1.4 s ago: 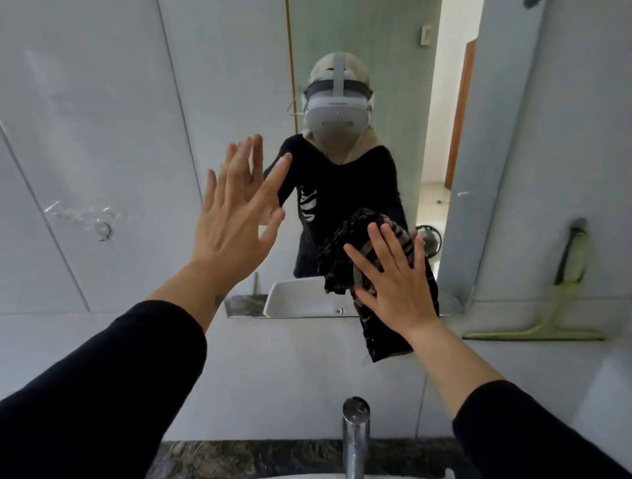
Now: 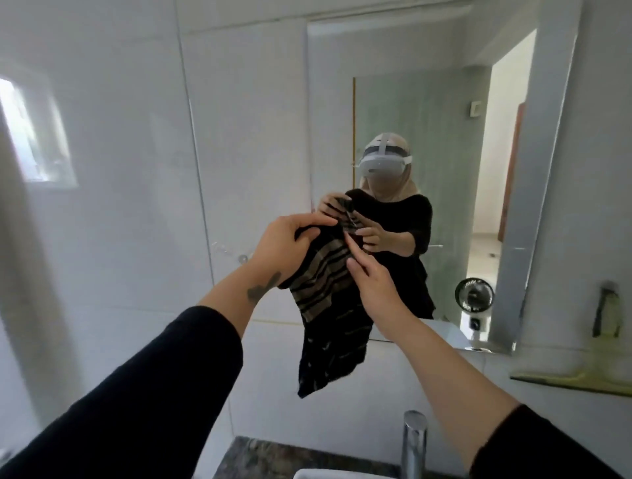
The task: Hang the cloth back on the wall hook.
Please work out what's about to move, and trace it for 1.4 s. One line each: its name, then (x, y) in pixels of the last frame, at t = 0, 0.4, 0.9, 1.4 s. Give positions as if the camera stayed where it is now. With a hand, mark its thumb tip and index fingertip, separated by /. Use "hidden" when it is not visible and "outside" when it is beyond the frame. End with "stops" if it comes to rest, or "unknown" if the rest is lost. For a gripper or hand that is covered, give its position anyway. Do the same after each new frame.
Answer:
dark striped cloth: (328, 301) (273, 274) (253, 270) (256, 293)
left hand: (312, 226)/(337, 221) (247, 254)/(238, 226) (227, 267)/(213, 238) (229, 287)/(223, 257)
right hand: (346, 257)/(342, 231) (264, 234)/(255, 215) (227, 255)/(224, 226) (251, 266)/(243, 251)

